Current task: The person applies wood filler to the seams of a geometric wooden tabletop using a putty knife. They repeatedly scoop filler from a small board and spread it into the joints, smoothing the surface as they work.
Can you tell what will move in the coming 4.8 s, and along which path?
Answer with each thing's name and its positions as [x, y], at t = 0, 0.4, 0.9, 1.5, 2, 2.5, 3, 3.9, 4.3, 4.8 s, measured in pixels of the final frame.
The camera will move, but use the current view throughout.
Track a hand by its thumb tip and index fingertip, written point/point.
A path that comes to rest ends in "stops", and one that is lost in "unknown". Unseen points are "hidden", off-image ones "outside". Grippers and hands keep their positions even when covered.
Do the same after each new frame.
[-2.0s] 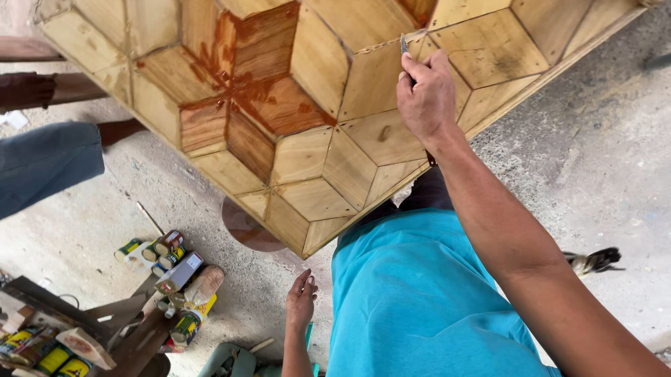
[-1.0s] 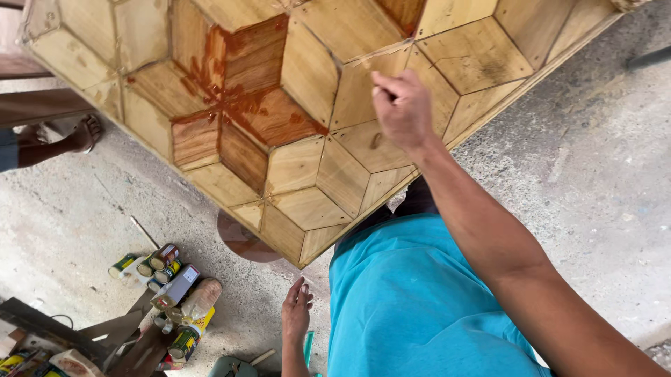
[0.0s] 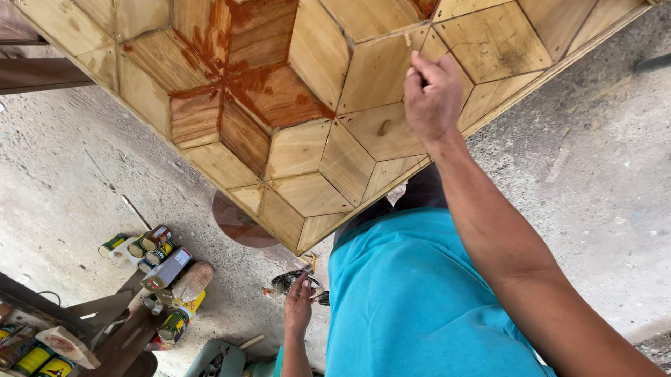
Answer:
narrow metal putty knife: [410, 46] [404, 47] [367, 55] [375, 56] [366, 49] [372, 45] [348, 57] [410, 97] [369, 5] outside
left hand: [307, 279]/[308, 271] [307, 283]/[307, 274] [307, 278]/[307, 269] [308, 271]/[308, 262] [298, 275]/[298, 267] [305, 279]/[306, 271] [305, 274]/[305, 266] [302, 263]/[298, 254] [380, 280]/[374, 271] [406, 288]/[401, 282]
right hand: [411, 69]/[410, 58] [406, 70]/[404, 66] [374, 73]/[373, 64] [378, 70]/[373, 57] [370, 69]/[367, 58] [377, 63]/[372, 54] [359, 75]/[355, 66] [422, 103]/[413, 92] [383, 6]/outside outside

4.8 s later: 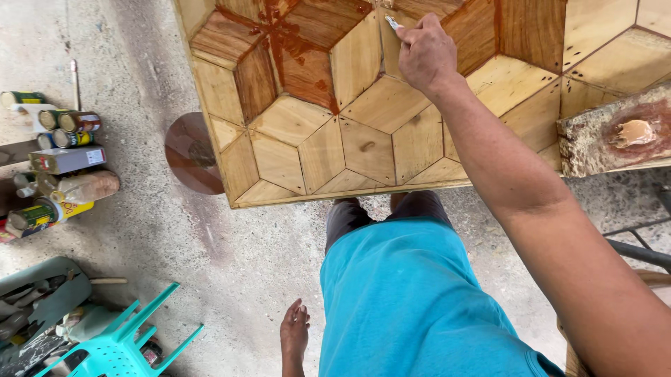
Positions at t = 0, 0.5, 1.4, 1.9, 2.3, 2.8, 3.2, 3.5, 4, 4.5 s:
narrow metal putty knife: [395, 26] [409, 31] [400, 29] [397, 30] [395, 27] [394, 27] [398, 29] [403, 30] [394, 36] [402, 32]
left hand: [303, 303]/[301, 297] [286, 288]/[284, 282] [290, 288]/[289, 283] [287, 288]/[286, 283] stops
right hand: [403, 34]/[394, 25] [418, 42]/[412, 24] [412, 38]/[404, 36] [409, 44]/[403, 37] [406, 41]/[399, 34] [405, 41]/[399, 34] [408, 39]/[402, 35] [411, 42]/[405, 39] [406, 46]/[400, 42] [415, 44]/[407, 37]

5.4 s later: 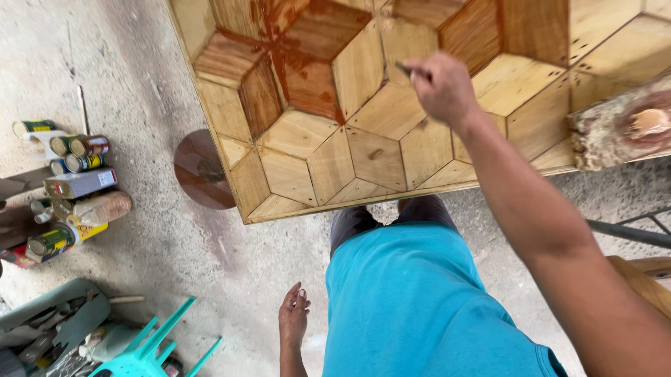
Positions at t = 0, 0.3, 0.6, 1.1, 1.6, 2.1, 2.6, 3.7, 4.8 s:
narrow metal putty knife: [404, 69] [534, 123] [630, 143] [607, 130] [565, 136] [399, 122] [375, 104] [387, 91] [399, 100]
left hand: [302, 290]/[300, 283] [307, 267]/[302, 259] [318, 257]/[316, 259] [315, 255]/[316, 252] [315, 261]/[312, 256] [250, 257]/[252, 250] [295, 298]/[295, 294] [301, 296]/[303, 293] [273, 278]/[276, 274]
right hand: [417, 68]/[408, 69] [530, 133]/[528, 117] [626, 164]/[630, 152] [609, 146]/[612, 136] [572, 150]/[567, 141] [413, 126]/[401, 121] [399, 102]/[388, 105] [407, 86]/[399, 94] [410, 113]/[406, 106]

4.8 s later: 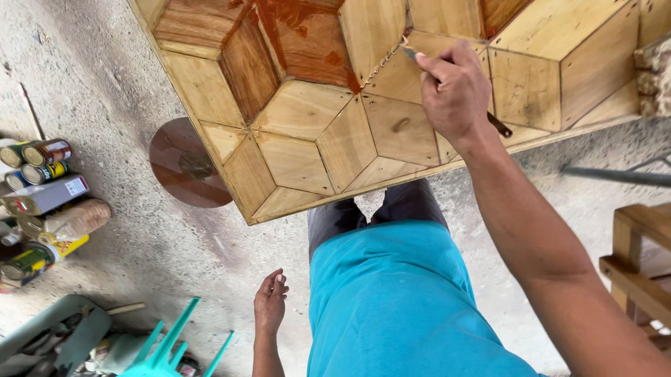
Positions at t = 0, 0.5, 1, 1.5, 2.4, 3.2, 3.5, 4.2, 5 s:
narrow metal putty knife: [412, 53] [408, 50] [407, 45] [372, 95] [409, 59] [387, 85] [378, 81] [379, 77] [378, 70]
left hand: [280, 275]/[283, 270] [270, 277]/[273, 271] [274, 275]/[277, 269] [274, 276]/[277, 270] [282, 272]/[284, 266] [286, 274]/[288, 268] [293, 272]/[295, 267] [294, 269]/[296, 263] [309, 275]/[310, 270]
right hand: [426, 70]/[420, 60] [422, 72]/[415, 67] [421, 67]/[414, 60] [389, 108]/[379, 100] [422, 74]/[415, 68] [404, 98]/[395, 93] [395, 90]/[386, 84] [396, 87]/[389, 81] [395, 76]/[387, 72]

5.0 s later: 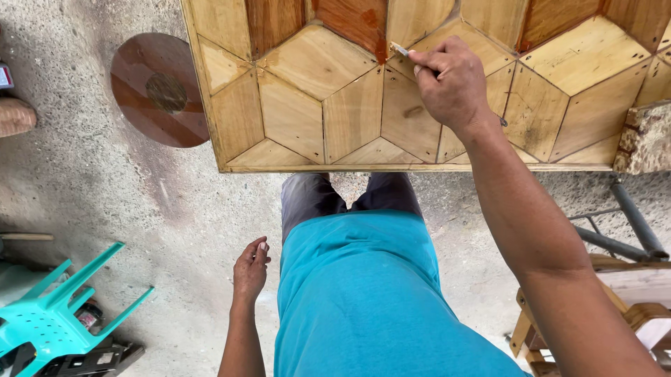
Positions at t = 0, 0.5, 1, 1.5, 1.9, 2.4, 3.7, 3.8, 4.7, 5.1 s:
narrow metal putty knife: [404, 51] [401, 49] [405, 53] [405, 64] [401, 55] [406, 67] [422, 74] [425, 70] [428, 62] [439, 54]
left hand: [265, 243]/[266, 238] [285, 251]/[284, 246] [289, 255]/[290, 250] [286, 252]/[287, 247] [285, 252]/[286, 247] [284, 251]/[286, 246] [280, 245]/[281, 240] [276, 242]/[276, 237] [220, 182]/[214, 172] [216, 178]/[211, 166]
right hand: [418, 64]/[411, 56] [421, 60]/[413, 54] [425, 58]/[416, 58] [426, 70]/[416, 69] [420, 63]/[411, 58] [425, 72]/[416, 71] [440, 90]/[431, 78] [443, 88]/[434, 75] [438, 78]/[433, 73] [448, 71]/[443, 59]

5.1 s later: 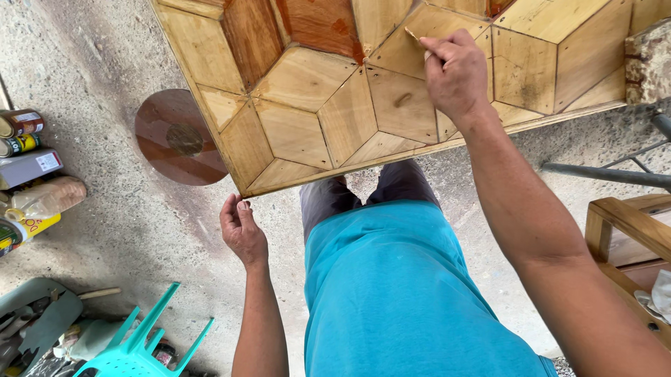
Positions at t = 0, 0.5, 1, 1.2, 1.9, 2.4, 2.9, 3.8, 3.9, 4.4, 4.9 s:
narrow metal putty knife: [415, 38] [384, 65] [404, 71] [447, 44] [428, 46] [460, 77] [470, 4] [448, 12] [452, 17] outside outside
left hand: [240, 204]/[234, 195] [239, 205]/[231, 197] [234, 217]/[228, 211] [238, 227]/[233, 221] [248, 232]/[245, 226] [253, 229]/[250, 223] [272, 239]/[266, 233] [360, 280]/[353, 275] [361, 278]/[354, 273] [357, 231]/[349, 224] [336, 255]/[324, 247]
right hand: [428, 51]/[421, 41] [400, 80]/[392, 73] [416, 82]/[410, 73] [458, 57]/[453, 49] [444, 60]/[435, 52] [467, 88]/[469, 71] [494, 15]/[482, 12] [469, 20]/[458, 20] [476, 21]/[461, 23] outside outside

